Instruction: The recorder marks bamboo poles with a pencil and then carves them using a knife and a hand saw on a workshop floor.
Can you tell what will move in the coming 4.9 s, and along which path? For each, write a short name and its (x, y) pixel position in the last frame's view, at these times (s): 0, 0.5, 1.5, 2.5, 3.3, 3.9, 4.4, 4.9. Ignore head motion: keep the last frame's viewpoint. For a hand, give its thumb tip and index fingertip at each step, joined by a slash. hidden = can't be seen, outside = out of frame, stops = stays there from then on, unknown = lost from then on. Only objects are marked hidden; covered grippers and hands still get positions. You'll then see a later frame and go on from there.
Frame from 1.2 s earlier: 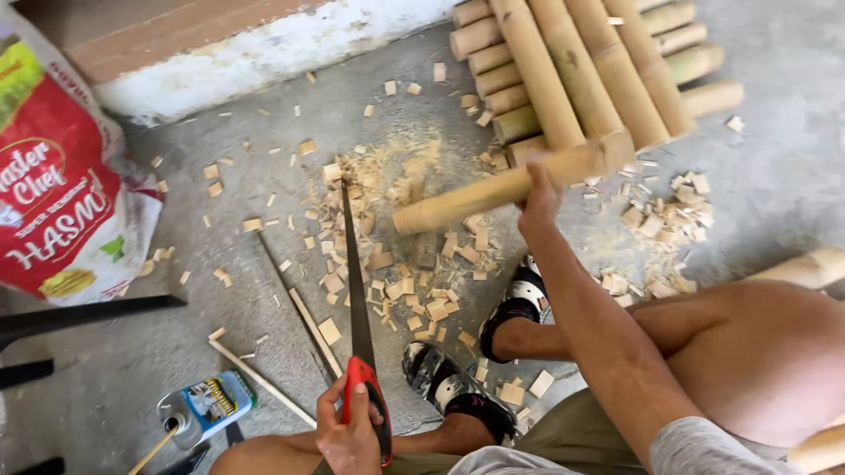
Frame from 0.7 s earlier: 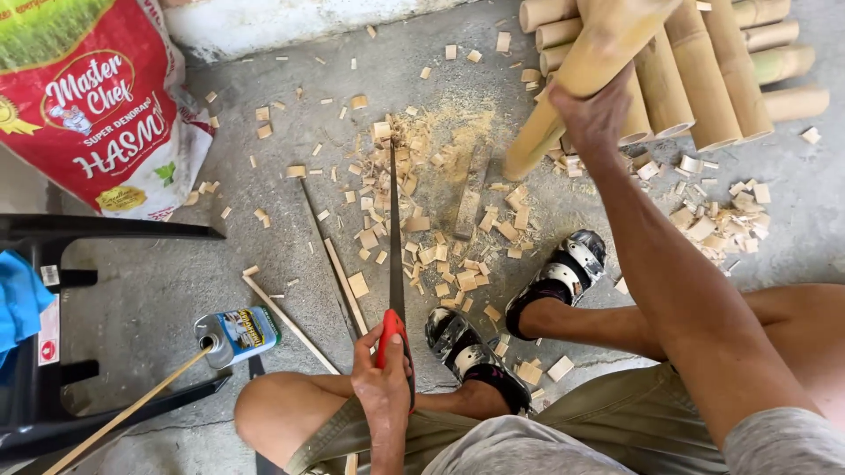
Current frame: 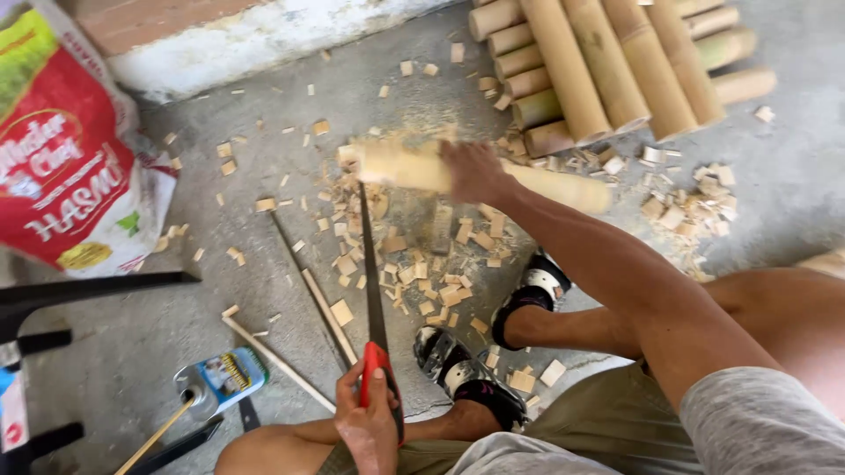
red-handled hand saw: (375, 314) (372, 310) (371, 294) (410, 264) (419, 261) (419, 264) (416, 241) (416, 243)
bamboo pole: (482, 178) (531, 210) (526, 209) (538, 204) (538, 208) stops
left hand: (374, 371)/(364, 364) (385, 384)/(371, 375) (384, 388)/(363, 367) (413, 360)/(397, 344) (423, 363)/(410, 348) (424, 367)/(414, 355) (422, 335)/(416, 328) (422, 336)/(414, 326)
right hand: (460, 194)/(447, 155) (495, 233)/(487, 198) (507, 222)/(508, 207) (456, 218)/(474, 197) (442, 204)/(466, 196) stops

